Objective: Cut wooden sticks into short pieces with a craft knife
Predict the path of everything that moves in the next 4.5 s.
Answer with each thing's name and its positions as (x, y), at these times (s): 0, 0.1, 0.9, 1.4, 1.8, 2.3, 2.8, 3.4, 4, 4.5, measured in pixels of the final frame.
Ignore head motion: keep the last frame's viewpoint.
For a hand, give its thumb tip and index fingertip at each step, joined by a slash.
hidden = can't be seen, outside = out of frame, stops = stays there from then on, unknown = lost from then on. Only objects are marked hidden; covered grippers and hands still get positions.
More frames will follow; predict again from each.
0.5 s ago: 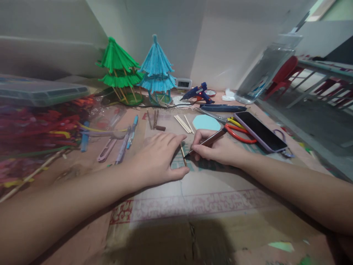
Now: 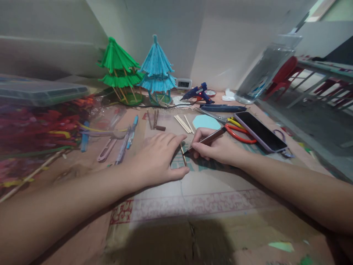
right hand: (189, 147)/(196, 147) (189, 143)/(195, 145) (190, 150)/(197, 149) (190, 151)/(197, 150) (190, 153)/(198, 151) (190, 151)/(197, 150) (189, 143)/(195, 143) (188, 146)/(195, 146) (189, 148)/(196, 147) (190, 154)/(198, 151)

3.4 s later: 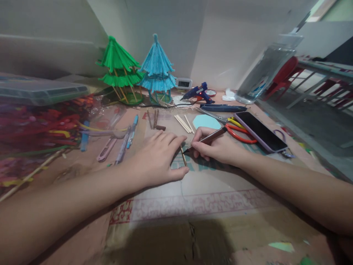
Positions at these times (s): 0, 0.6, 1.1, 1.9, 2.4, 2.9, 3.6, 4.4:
right hand: (189, 146)/(196, 146) (189, 148)/(196, 147) (190, 154)/(198, 151) (189, 152)/(197, 150) (188, 145)/(195, 145) stops

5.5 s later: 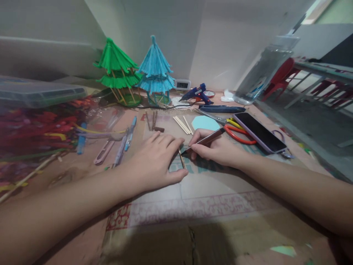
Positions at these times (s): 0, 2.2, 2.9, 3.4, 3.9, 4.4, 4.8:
brown marker pen: (205, 141) (228, 145) (205, 140) (204, 141) stops
right hand: (187, 148)/(191, 148) (198, 150)/(197, 149) (186, 143)/(195, 145) (185, 146)/(194, 147) (186, 149)/(195, 150) (186, 148)/(194, 149) (186, 151)/(195, 151)

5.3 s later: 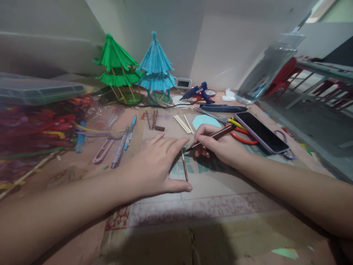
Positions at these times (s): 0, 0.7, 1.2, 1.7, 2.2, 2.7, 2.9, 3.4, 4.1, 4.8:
left hand: (190, 187)/(188, 140) (188, 183)/(184, 173) (186, 184)/(185, 173) (186, 183)/(185, 173) stops
right hand: (193, 138)/(197, 142) (190, 147)/(199, 148) (188, 145)/(197, 146) (188, 143)/(198, 144) (188, 136)/(196, 137) (187, 145)/(199, 146) (187, 141)/(197, 143) (189, 134)/(196, 137) stops

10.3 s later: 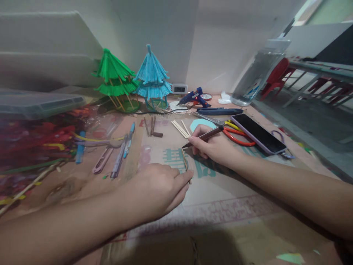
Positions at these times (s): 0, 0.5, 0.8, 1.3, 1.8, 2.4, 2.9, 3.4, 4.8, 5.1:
brown marker pen: (204, 138) (204, 138) (203, 138) (204, 140) (203, 140) (203, 139) (203, 140) (203, 141) (210, 140) (213, 139)
right hand: (186, 138)/(193, 141) (186, 140)/(194, 144) (186, 140)/(195, 144) (185, 144)/(194, 146) (185, 143)/(194, 146) (184, 142)/(194, 146) (185, 143)/(194, 146) (184, 146)/(194, 148) (188, 145)/(196, 143) (189, 144)/(194, 143)

